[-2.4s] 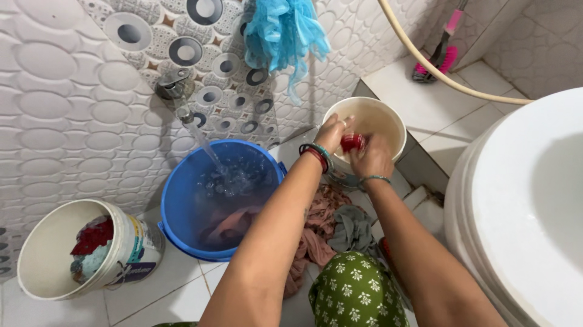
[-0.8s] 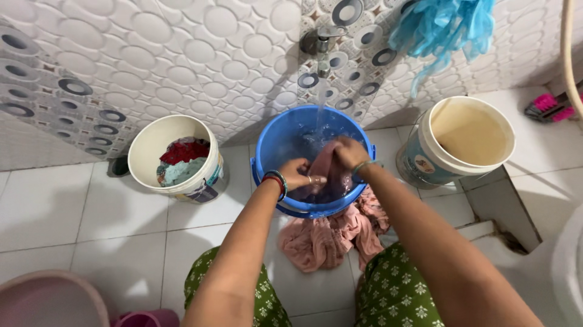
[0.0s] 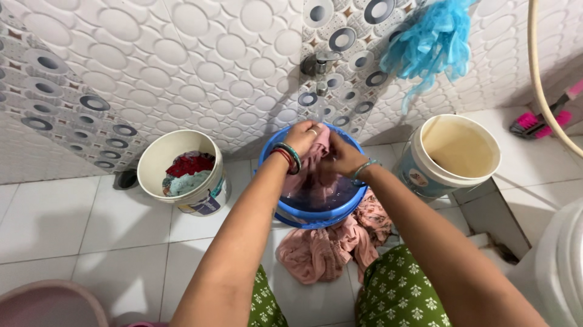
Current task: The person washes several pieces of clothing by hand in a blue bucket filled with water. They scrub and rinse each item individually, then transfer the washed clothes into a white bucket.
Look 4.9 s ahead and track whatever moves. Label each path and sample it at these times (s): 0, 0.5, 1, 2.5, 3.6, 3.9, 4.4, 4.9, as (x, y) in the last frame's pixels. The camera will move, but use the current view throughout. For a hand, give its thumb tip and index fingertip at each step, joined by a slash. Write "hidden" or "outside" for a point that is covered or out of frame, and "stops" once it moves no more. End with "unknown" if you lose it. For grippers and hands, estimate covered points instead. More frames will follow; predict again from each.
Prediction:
dusty pink garment: (312, 162) (312, 171) (318, 178) (321, 172) (328, 157) (320, 168) (314, 179) (321, 156)
left hand: (322, 129)/(322, 129) (305, 193)/(302, 172) (305, 180)/(300, 173) (311, 196)/(307, 165) (313, 156)/(307, 134) (308, 175)/(307, 156) (303, 191)/(303, 179) (309, 144)/(322, 126)
right hand: (323, 167)/(321, 134) (323, 179)/(324, 165) (313, 186)/(317, 174) (309, 176)/(315, 172) (359, 119)/(359, 116) (325, 175)/(322, 156) (315, 187)/(316, 181) (342, 117)/(317, 128)

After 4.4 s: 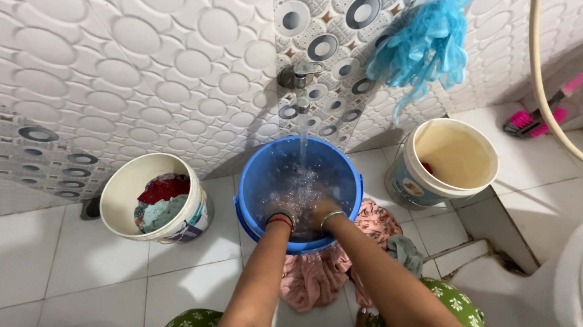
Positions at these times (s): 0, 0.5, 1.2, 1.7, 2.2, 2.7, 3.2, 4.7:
dusty pink garment: (305, 200) (308, 186) (313, 201) (304, 193) (306, 181) (305, 176) (302, 174) (298, 171)
left hand: (293, 213)/(293, 199) (293, 173)/(308, 151) (284, 180)/(308, 156) (288, 194)/(294, 181) (304, 190)/(299, 178) (299, 202)/(277, 157) (285, 159)/(296, 144) (308, 139)/(298, 141)
right hand: (307, 210)/(307, 202) (330, 139)/(303, 150) (305, 193)/(296, 189) (306, 198)/(306, 186) (305, 176)/(305, 162) (312, 173)/(310, 148) (289, 180)/(298, 137) (314, 177)/(295, 171)

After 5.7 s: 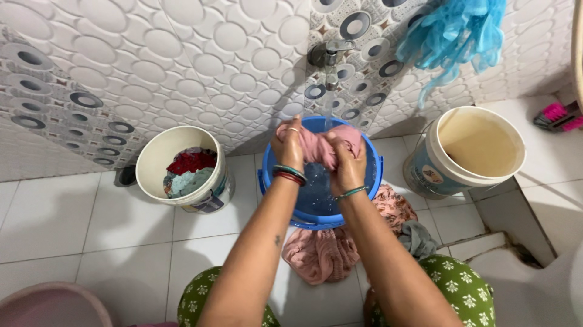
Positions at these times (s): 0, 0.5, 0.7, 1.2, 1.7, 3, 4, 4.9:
dusty pink garment: (319, 146) (313, 160) (314, 171) (328, 180) (356, 150) (453, 150) stops
light blue garment: (352, 171) (352, 171) (352, 171) (352, 171) (352, 171) (352, 171) (352, 171) (336, 192)
chrome tap handle: (338, 46) (338, 46) (338, 46) (338, 46) (338, 46) (353, 42) (333, 55) (333, 55)
left hand: (297, 115)/(300, 124) (332, 145)/(329, 154) (335, 164)/(338, 164) (345, 173)/(346, 166) (379, 135)/(365, 139) (340, 53)/(352, 26) (300, 104)/(315, 79) (330, 194)/(333, 167)
right hand: (333, 132)/(334, 127) (294, 203)/(285, 198) (296, 214)/(286, 206) (299, 210)/(295, 205) (366, 192)/(358, 188) (349, 52)/(350, 28) (338, 77)/(337, 70) (334, 181)/(337, 171)

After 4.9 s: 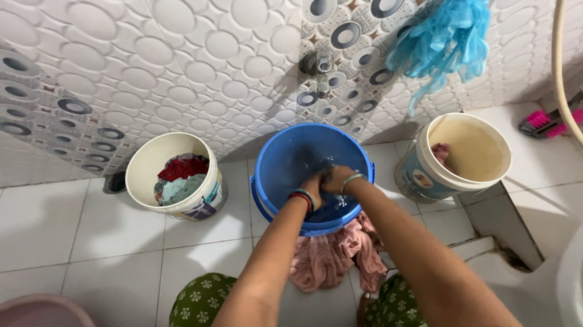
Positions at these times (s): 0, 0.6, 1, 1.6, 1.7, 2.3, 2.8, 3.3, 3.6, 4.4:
light blue garment: (328, 200) (319, 162) (315, 169) (308, 165) (303, 167) (298, 180) (303, 191) (321, 174) (322, 172) (336, 175)
left hand: (322, 201)/(325, 174) (304, 139)/(302, 138) (305, 147)/(299, 137) (319, 191)/(304, 158) (317, 195)/(305, 163) (307, 206)/(306, 188) (290, 179)/(288, 177) (279, 153)/(267, 147) (271, 179)/(259, 159) (340, 190)/(323, 162)
right hand: (326, 188)/(328, 178) (348, 134)/(347, 123) (340, 136)/(345, 133) (330, 155)/(325, 134) (333, 166)/(325, 147) (327, 198)/(328, 192) (324, 193)/(327, 191) (406, 121)/(399, 121) (412, 115)/(403, 118) (357, 138)/(362, 124)

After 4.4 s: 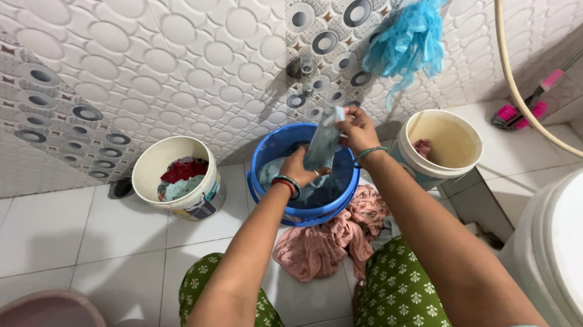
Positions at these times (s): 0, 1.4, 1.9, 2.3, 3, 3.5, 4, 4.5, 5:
light blue garment: (319, 153) (323, 144) (316, 143) (312, 162) (306, 182) (324, 142) (311, 155) (307, 170) (307, 177)
left hand: (326, 172)/(309, 149) (285, 165)/(278, 154) (273, 106)/(273, 109) (316, 135)/(315, 130) (308, 204)/(298, 186) (308, 166)/(304, 154) (309, 148)/(308, 136) (301, 188)/(305, 171) (303, 200)/(303, 181)
right hand: (337, 122)/(341, 110) (375, 74)/(373, 86) (372, 99)/(380, 94) (317, 157)/(323, 141) (308, 173)/(314, 168) (339, 104)/(339, 111) (311, 164)/(319, 132) (313, 186)/(308, 175) (314, 191)/(311, 181)

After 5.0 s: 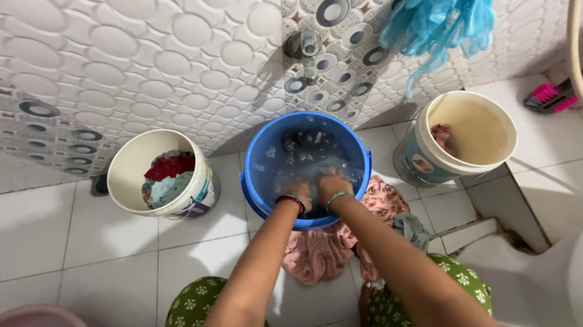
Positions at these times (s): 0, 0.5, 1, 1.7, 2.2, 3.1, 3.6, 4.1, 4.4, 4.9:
light blue garment: (313, 178) (313, 154) (327, 140) (322, 169) (330, 162) (321, 164) (320, 163) (316, 168) (312, 177) (319, 177)
left hand: (308, 204)/(309, 181) (338, 180)/(314, 148) (305, 154)/(301, 136) (307, 149)/(313, 148) (298, 163)/(311, 135) (304, 174)/(312, 156) (318, 181)/(314, 158) (295, 132)/(306, 119) (321, 133)/(319, 152) (316, 138)/(313, 151)
right hand: (321, 194)/(318, 182) (310, 139)/(314, 103) (385, 128)/(376, 107) (354, 153)/(313, 150) (333, 165)/(325, 168) (331, 170)/(330, 159) (334, 164)/(324, 148) (319, 176)/(307, 180) (301, 194)/(303, 187) (302, 192)/(317, 177)

